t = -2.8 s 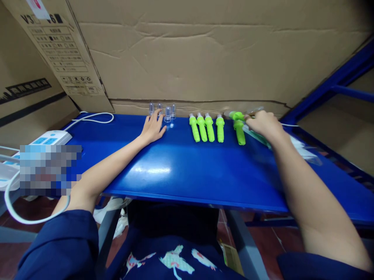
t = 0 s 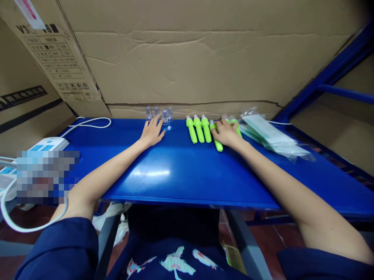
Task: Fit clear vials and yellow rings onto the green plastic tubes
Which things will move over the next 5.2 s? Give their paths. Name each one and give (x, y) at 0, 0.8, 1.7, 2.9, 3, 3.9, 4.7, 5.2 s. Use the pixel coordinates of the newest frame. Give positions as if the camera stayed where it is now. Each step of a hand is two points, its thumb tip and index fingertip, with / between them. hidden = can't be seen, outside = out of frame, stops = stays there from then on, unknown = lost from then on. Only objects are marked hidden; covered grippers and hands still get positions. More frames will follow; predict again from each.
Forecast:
green plastic tube: (216, 138) (215, 139) (217, 138) (202, 133) (202, 134) (185, 130) (180, 126) (182, 122)
clear plastic vial: (165, 117) (165, 117) (162, 127) (169, 130) (171, 131) (165, 131) (159, 127) (160, 125)
left hand: (164, 131)/(166, 119) (166, 135)/(175, 110) (158, 128)/(163, 126) (170, 133)/(170, 123) (171, 135)/(174, 124) (179, 140)/(174, 123) (169, 128)/(161, 123) (171, 127)/(163, 121)
right hand: (211, 128)/(213, 125) (209, 129)/(211, 122) (209, 133)/(212, 123) (202, 137)/(185, 130) (201, 138)/(182, 131) (182, 129)/(178, 127) (193, 129)/(192, 125) (192, 126)/(195, 116)

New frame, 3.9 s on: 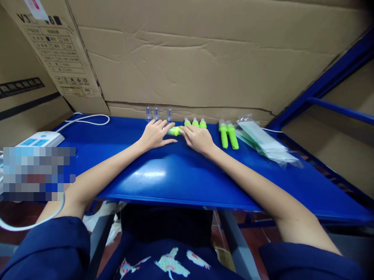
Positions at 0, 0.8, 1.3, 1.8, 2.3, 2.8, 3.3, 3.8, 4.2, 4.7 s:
green plastic tube: (184, 131) (179, 128) (181, 123) (180, 124) (180, 127) (179, 131) (179, 133) stops
clear plastic vial: (167, 131) (160, 127) (161, 125) (160, 125) (160, 127) (159, 130) (158, 132) (157, 133) (160, 135) (161, 133)
left hand: (178, 141)/(173, 124) (168, 129)/(161, 124) (170, 128)/(162, 122) (171, 129)/(162, 122) (171, 132)/(160, 125) (170, 133)/(158, 128) (170, 137)/(157, 130) (166, 136)/(156, 130) (170, 139)/(159, 132) (172, 135)/(161, 129)
right hand: (181, 131)/(177, 128) (191, 132)/(190, 127) (191, 128)/(194, 118) (191, 128)/(193, 122) (193, 128)/(193, 130) (190, 133)/(190, 131) (190, 129)/(192, 140) (185, 132)/(186, 134) (182, 138)/(182, 135) (181, 140)/(182, 135)

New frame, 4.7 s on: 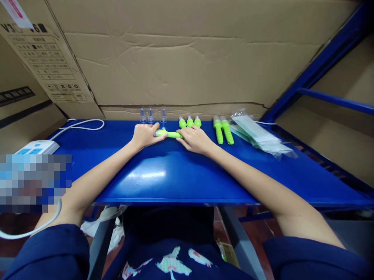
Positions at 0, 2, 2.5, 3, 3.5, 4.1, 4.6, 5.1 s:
green plastic tube: (174, 135) hidden (209, 141) stops
green plastic tube: (198, 123) (198, 123) (198, 123) (200, 130) (200, 130) (196, 119) (183, 122) (184, 126)
clear plastic vial: (155, 134) hidden (209, 118) stops
clear plastic vial: (164, 115) (164, 115) (164, 115) (164, 112) (160, 113) (155, 117) (157, 119) (162, 126)
left hand: (167, 135)/(156, 130) (158, 126)/(156, 117) (168, 121)/(167, 114) (163, 118)/(167, 110) (159, 116)/(154, 112) (156, 123)/(151, 120) (155, 124)/(152, 119) (161, 129)/(160, 122)

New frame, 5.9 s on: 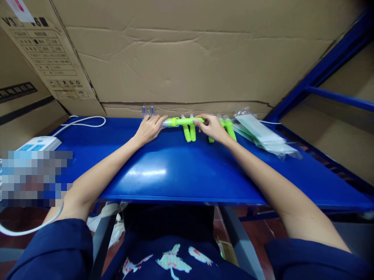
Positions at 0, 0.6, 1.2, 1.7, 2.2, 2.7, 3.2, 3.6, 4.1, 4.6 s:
green plastic tube: (186, 121) (178, 124) (177, 127) (176, 123) (176, 126) (178, 125) (177, 129) (177, 131) (183, 136) (183, 133)
clear plastic vial: (165, 123) (159, 124) (157, 127) (156, 126) (157, 127) (159, 127) (158, 129) (158, 130) (161, 131) (166, 131)
left hand: (163, 127)/(165, 117) (168, 129)/(158, 123) (167, 131)/(156, 127) (163, 131)/(152, 127) (166, 129)/(154, 128) (165, 122)/(155, 131) (164, 124)/(157, 131) (162, 125)/(154, 130) (169, 133)/(159, 130) (174, 132)/(163, 131)
right hand: (192, 121)/(193, 122) (187, 124)/(190, 123) (188, 123)/(195, 134) (187, 125)/(190, 121) (191, 123)/(194, 129) (187, 127)/(188, 120) (189, 130)/(188, 128) (185, 129)/(191, 137) (183, 133)/(182, 144) (180, 134)/(182, 133)

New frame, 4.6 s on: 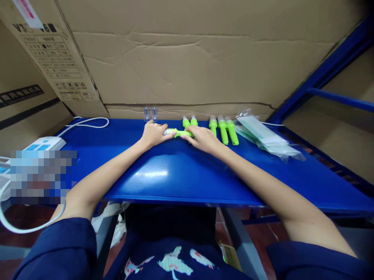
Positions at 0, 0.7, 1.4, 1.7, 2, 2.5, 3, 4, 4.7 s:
green plastic tube: (186, 135) (185, 134) (182, 131) (182, 131) (182, 131) (200, 112) (219, 106) hidden (206, 131)
clear plastic vial: (169, 132) (167, 131) (165, 130) (165, 130) (164, 130) (177, 116) (199, 109) hidden (204, 118)
left hand: (176, 133)/(165, 132) (172, 127)/(164, 131) (163, 122)/(159, 130) (165, 123)/(160, 130) (167, 124)/(161, 130) (167, 124)/(164, 115) (166, 124)/(162, 120) (165, 124)/(162, 122) (165, 125)/(162, 124)
right hand: (183, 135)/(185, 134) (185, 136)/(187, 133) (190, 131)/(189, 131) (190, 133)/(189, 132) (191, 131)/(190, 131) (209, 114)/(209, 108) (219, 108)/(224, 100) unknown

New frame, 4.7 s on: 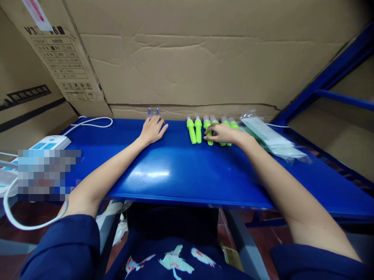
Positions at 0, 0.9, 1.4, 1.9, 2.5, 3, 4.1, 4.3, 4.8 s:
green plastic tube: (209, 131) (207, 124) stops
green plastic tube: (198, 131) (198, 131) (198, 131) (199, 131) (200, 135) (199, 135) (201, 127) (196, 127) (189, 132)
clear plastic vial: (157, 111) (157, 111) (157, 111) hidden hidden (163, 116) (163, 124) (162, 121) (165, 126)
left hand: (167, 125)/(164, 124) (164, 126)/(163, 124) (148, 109)/(147, 102) (159, 113)/(158, 105) (160, 115)/(160, 107) (164, 120)/(165, 110) (164, 124)/(157, 123) (163, 120)/(157, 121) (168, 127)/(164, 124)
right hand: (204, 138)/(203, 137) (196, 135)/(196, 134) (194, 136)/(194, 135) (193, 136)/(194, 136) (195, 135)/(196, 135) (196, 136)/(197, 125) (199, 129)/(199, 117) (196, 131)/(194, 120) (193, 136)/(186, 127)

